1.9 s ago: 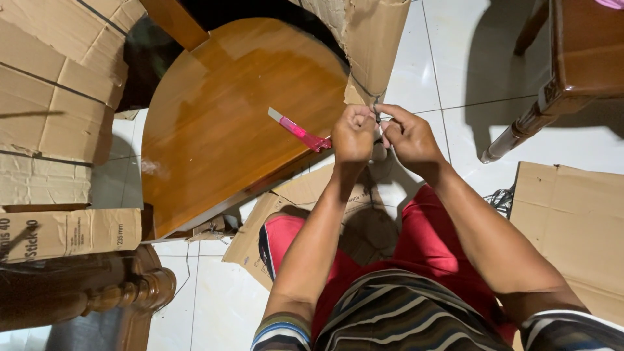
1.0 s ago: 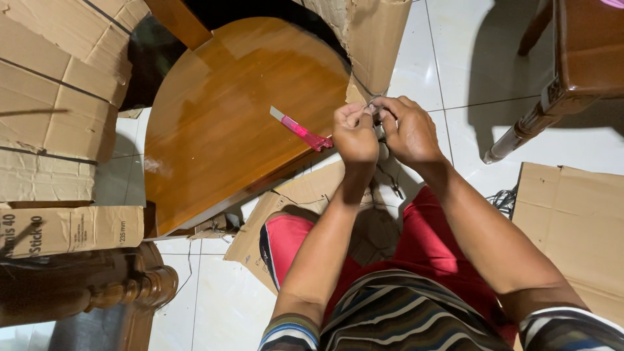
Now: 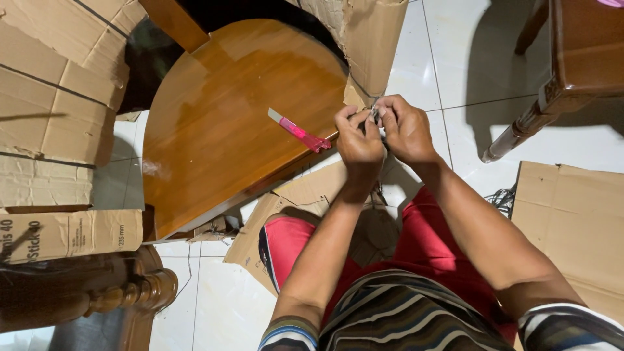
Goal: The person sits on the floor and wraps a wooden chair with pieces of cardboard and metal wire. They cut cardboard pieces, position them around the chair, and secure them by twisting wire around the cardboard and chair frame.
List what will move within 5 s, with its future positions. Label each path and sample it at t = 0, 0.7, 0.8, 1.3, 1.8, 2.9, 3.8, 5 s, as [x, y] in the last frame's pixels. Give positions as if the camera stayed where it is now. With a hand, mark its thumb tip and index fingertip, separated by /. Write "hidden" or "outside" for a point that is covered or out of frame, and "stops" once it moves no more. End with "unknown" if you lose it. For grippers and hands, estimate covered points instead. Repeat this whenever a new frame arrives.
black tying string: [376, 117] [375, 114] [376, 115] [379, 113] [378, 115] [379, 114] [382, 124] [374, 147]
left hand: [371, 118]/[357, 106] [374, 118]/[361, 108] [373, 118]/[360, 108] [378, 119]/[363, 106] [374, 120]/[354, 108] [379, 121]/[374, 121] [379, 136]/[383, 139] [373, 158]/[376, 161]
right hand: [384, 109]/[376, 107] [384, 116]/[378, 110] [385, 114]/[379, 109] [382, 115]/[380, 108] [385, 111]/[383, 105] [386, 104]/[387, 103] [402, 81]/[397, 87] [296, 145]/[295, 120]

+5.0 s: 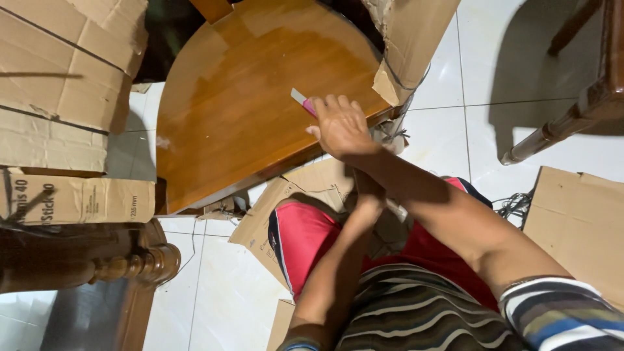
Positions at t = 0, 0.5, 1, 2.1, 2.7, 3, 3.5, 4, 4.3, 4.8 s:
pink utility knife: [314, 109] [361, 116] [404, 164] [339, 86] [336, 90] [326, 95] [338, 91] [365, 89] stops
black tying string: [393, 137] [362, 144] [375, 150] [316, 215] [323, 226] [348, 230] [320, 229] [233, 211] [205, 206] [220, 179]
left hand: [390, 149]/[393, 153] [371, 148]/[375, 151] [370, 152]/[376, 152] [320, 212]/[320, 211] [324, 223]/[324, 222] [347, 231]/[348, 232] [317, 228]/[317, 238] [221, 203]/[226, 204] [174, 214]/[177, 216] [111, 230]/[84, 209]
right hand: [312, 129]/[314, 103] [365, 121]/[357, 117] [414, 162]/[406, 179] [340, 98]/[339, 71] [340, 110]/[337, 70] [329, 109]/[328, 72] [339, 106]/[335, 67] [248, 196]/[238, 170] [262, 189]/[263, 200] [289, 181]/[285, 185]

